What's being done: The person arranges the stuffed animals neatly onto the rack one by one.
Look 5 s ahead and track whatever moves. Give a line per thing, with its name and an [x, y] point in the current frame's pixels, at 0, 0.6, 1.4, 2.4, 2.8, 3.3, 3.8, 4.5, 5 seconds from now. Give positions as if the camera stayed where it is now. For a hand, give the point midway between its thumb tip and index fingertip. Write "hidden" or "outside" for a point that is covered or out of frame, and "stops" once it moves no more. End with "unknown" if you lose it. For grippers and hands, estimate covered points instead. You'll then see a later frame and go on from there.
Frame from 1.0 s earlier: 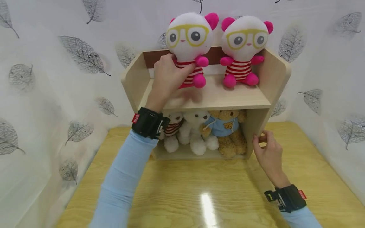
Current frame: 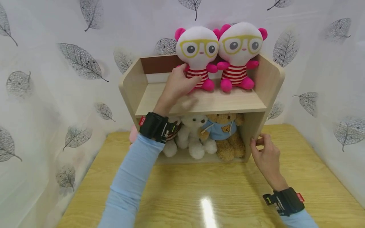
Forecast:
pink hippo plush: [133, 134] [133, 134] [133, 134] [133, 134] [133, 134] [133, 134] [133, 134] [137, 143] [125, 153]
left hand: [197, 73] [193, 83] [212, 154] [180, 164] [162, 167] [143, 163] [132, 157] [136, 162] [114, 173]

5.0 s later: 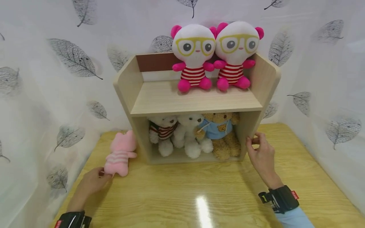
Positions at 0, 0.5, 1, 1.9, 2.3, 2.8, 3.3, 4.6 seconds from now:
pink hippo plush: [121, 153] [122, 154] [118, 151] [119, 157] [119, 158] [120, 158] [120, 159] [125, 168]
left hand: [108, 173] [109, 166] [109, 159] [112, 164] [115, 163] [116, 168] [116, 170] [120, 176]

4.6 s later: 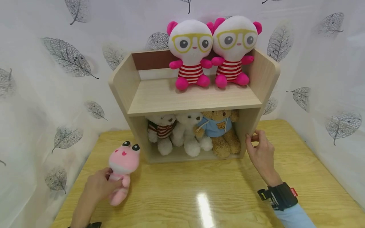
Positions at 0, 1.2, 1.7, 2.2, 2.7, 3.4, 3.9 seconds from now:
pink hippo plush: [123, 168] [135, 177] [156, 160] [157, 113] [148, 68] [146, 58] [146, 56]
left hand: [119, 176] [129, 188] [148, 171] [152, 130] [150, 88] [145, 73] [149, 71]

